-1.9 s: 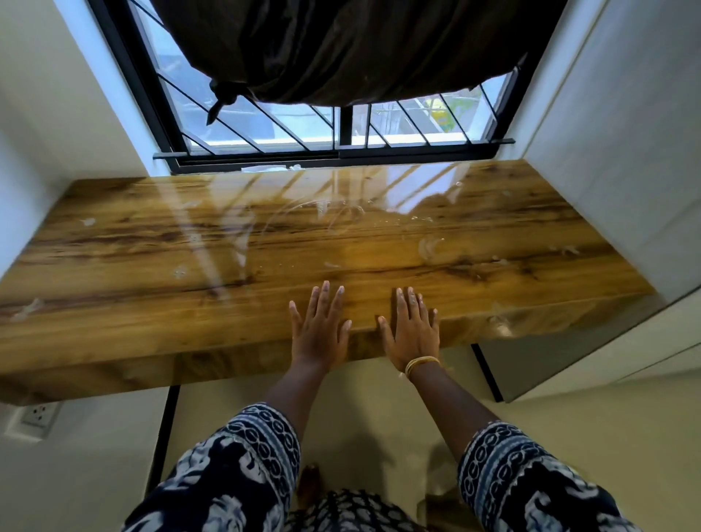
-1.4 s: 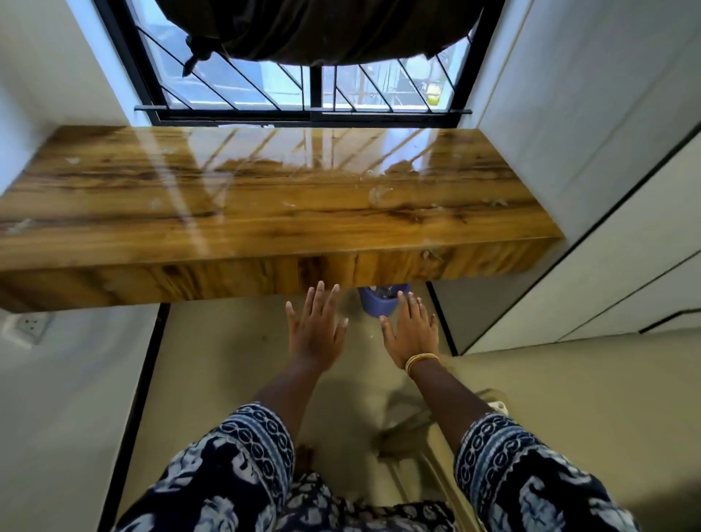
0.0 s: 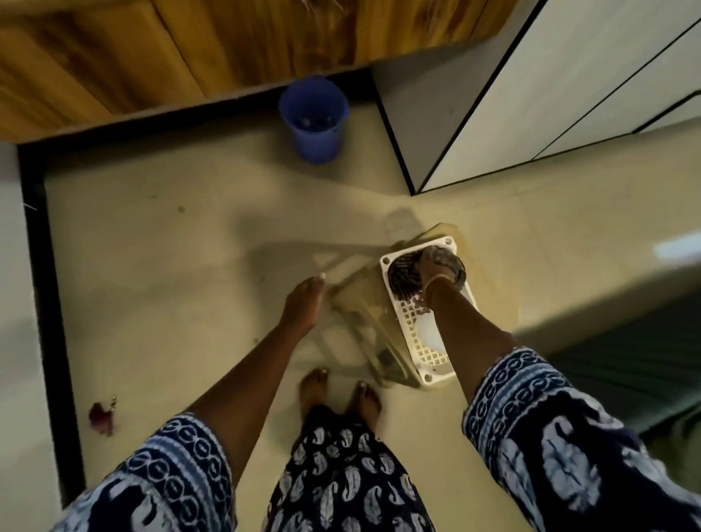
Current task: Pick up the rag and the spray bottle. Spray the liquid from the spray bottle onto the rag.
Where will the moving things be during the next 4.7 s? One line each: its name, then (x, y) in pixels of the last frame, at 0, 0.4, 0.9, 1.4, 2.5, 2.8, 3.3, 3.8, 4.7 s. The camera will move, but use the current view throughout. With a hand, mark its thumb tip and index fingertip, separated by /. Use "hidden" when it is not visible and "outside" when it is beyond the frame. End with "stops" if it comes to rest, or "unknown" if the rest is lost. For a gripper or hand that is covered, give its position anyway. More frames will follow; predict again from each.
dark checkered rag: (402, 299) (376, 314) (344, 332) (350, 353) (225, 306) outside outside hidden outside
white spray bottle with blue trigger: (437, 331) (437, 331) (437, 331) (437, 331) (336, 330) (42, 180) outside outside outside
left hand: (321, 277)/(327, 293) (322, 296)/(326, 308) (318, 282)/(342, 301) (334, 315)/(347, 332) (181, 252)/(215, 263) outside outside unknown

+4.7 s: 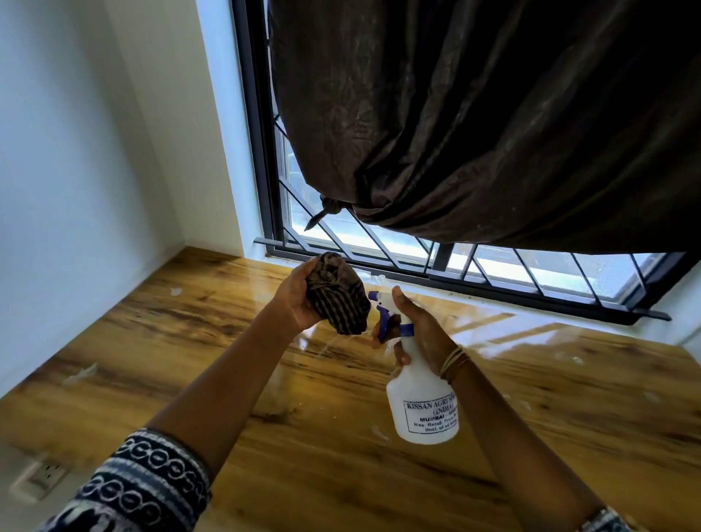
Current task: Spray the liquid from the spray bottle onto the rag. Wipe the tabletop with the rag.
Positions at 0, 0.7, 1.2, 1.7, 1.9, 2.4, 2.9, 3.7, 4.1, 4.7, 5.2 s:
dark checkered rag: (337, 293) (335, 287) (337, 287) (360, 301) (374, 307) (385, 323) (386, 360) (264, 329) (200, 322) (153, 316) (144, 303)
white spray bottle with blue trigger: (418, 377) (408, 368) (413, 369) (444, 368) (458, 364) (462, 369) (464, 376) (464, 376) (464, 376) hidden hidden
left hand: (320, 259)/(344, 269) (318, 251)/(337, 262) (323, 252)/(341, 261) (347, 266)/(364, 276) (362, 274)/(378, 284) (376, 292)/(390, 301) (373, 326)/(391, 339) (245, 311)/(259, 336) (194, 305)/(206, 314) (124, 321)/(152, 324) (40, 400)/(55, 394)
right hand: (397, 290)/(372, 299) (386, 283)/(368, 310) (392, 283)/(377, 318) (448, 303)/(428, 313) (459, 312)/(449, 315) (462, 332)/(462, 324) (398, 361)/(412, 362) (264, 324)/(263, 322) (197, 316)/(205, 310) (162, 312)/(161, 294) (142, 338)/(142, 322)

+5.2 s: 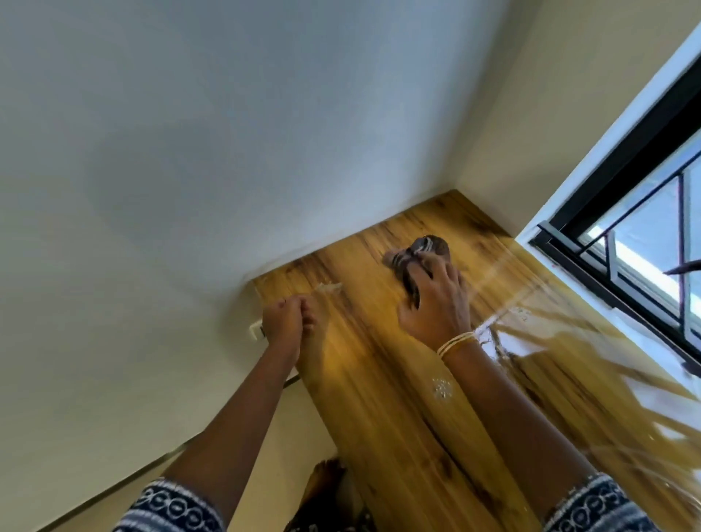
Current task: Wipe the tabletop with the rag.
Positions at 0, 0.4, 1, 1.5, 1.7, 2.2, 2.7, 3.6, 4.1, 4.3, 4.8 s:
dark checkered rag: (418, 265) (384, 286) (483, 260) (433, 267) (499, 253) (443, 228) (411, 239) (518, 248) (520, 263) (568, 295) (435, 271)
left hand: (299, 301)/(310, 302) (299, 294)/(298, 274) (310, 291)/(307, 264) (355, 271)/(350, 245) (381, 252)/(378, 228) stops
right hand: (400, 304)/(406, 283) (365, 297)/(379, 273) (458, 270)/(468, 257) (426, 286)/(426, 258) (483, 259)/(504, 247) (439, 236)/(444, 220) (415, 256)/(405, 236) (494, 254)/(508, 248) (508, 276)/(518, 260) (544, 300)/(568, 295) (444, 285)/(446, 265)

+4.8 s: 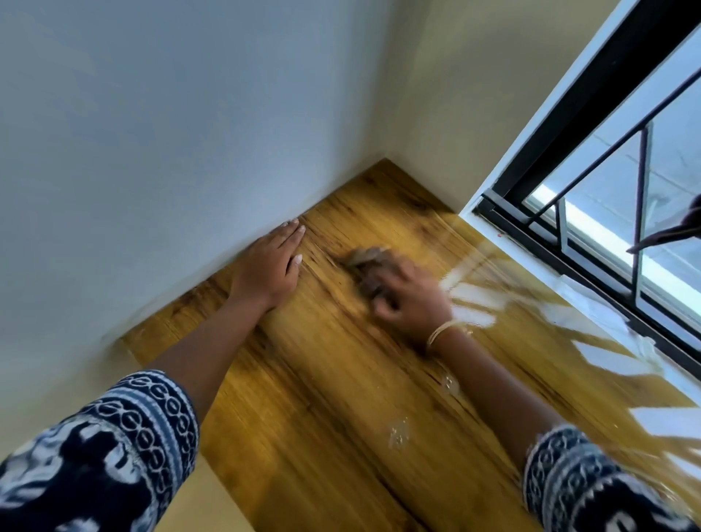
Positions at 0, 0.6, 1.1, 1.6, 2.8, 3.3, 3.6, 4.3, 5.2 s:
dark checkered rag: (372, 274) (295, 352) (241, 291) (320, 235) (289, 277) (203, 442) (414, 263) (410, 273) (513, 280)
left hand: (297, 256)/(299, 226) (190, 341)/(184, 310) (163, 362)/(149, 333) (129, 393)/(118, 350) (139, 361)/(144, 355) (147, 372)/(141, 358) (155, 383)/(133, 356) (257, 347)/(250, 319) (340, 341)/(335, 310)
right hand: (386, 291)/(384, 263) (318, 365)/(289, 337) (235, 326)/(235, 290) (282, 255)/(303, 230) (299, 294)/(299, 264) (217, 485)/(189, 445) (392, 283)/(402, 258) (403, 298)/(405, 266) (481, 301)/(487, 278)

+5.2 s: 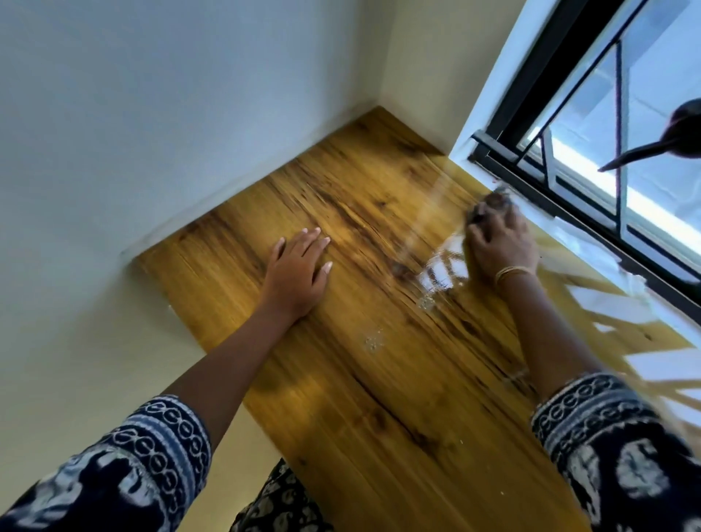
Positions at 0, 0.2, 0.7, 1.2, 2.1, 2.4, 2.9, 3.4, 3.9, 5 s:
dark checkered rag: (492, 211) (361, 312) (519, 246) (363, 373) (422, 291) (315, 296) (423, 231) (296, 278) (401, 200) (369, 321)
left hand: (325, 264)/(323, 239) (327, 274)/(329, 248) (313, 304)/(320, 277) (310, 314)/(320, 284) (226, 286)/(242, 264) (217, 286)/(242, 262) (217, 289)/(242, 263) (221, 289)/(243, 263) (214, 287)/(241, 260) (315, 316)/(323, 284)
right hand: (460, 231)/(469, 212) (354, 363)/(342, 327) (497, 261)/(511, 240) (379, 388)/(367, 354) (405, 309)/(419, 283) (291, 335)/(299, 303) (404, 246)/(421, 225) (311, 294)/(303, 263) (388, 214)/(399, 193) (359, 372)/(355, 332)

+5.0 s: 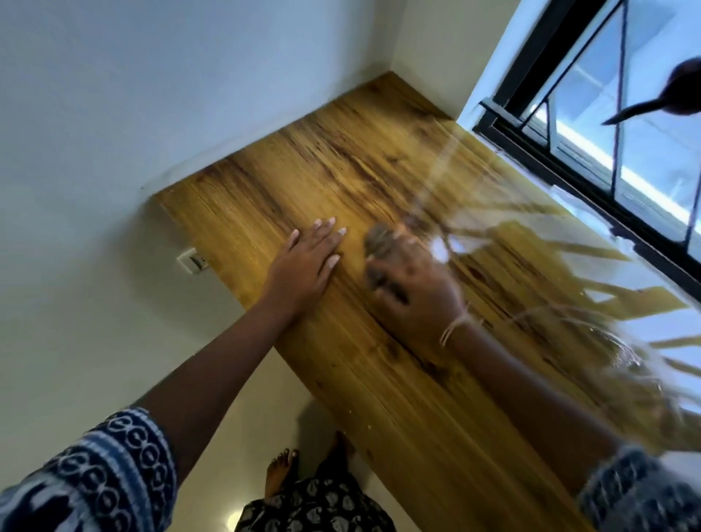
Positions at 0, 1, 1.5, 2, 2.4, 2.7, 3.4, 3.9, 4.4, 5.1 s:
dark checkered rag: (384, 259) (396, 352) (548, 293) (381, 454) (613, 358) (423, 458) (531, 325) (609, 265) (629, 247) (692, 306)
left hand: (333, 254)/(340, 226) (391, 280)/(406, 254) (371, 309)/(388, 285) (370, 321)/(386, 294) (389, 338)/(396, 302) (458, 353)/(457, 318) (497, 269)/(509, 246) (500, 266)/(512, 244) stops
right hand: (375, 305)/(370, 271) (379, 400)/(375, 358) (525, 303)/(545, 282) (393, 491)/(383, 444) (576, 364)/(597, 347) (413, 511)/(404, 461) (522, 352)/(524, 323) (582, 272)/(599, 259) (591, 240)/(614, 235) (661, 302)/(692, 303)

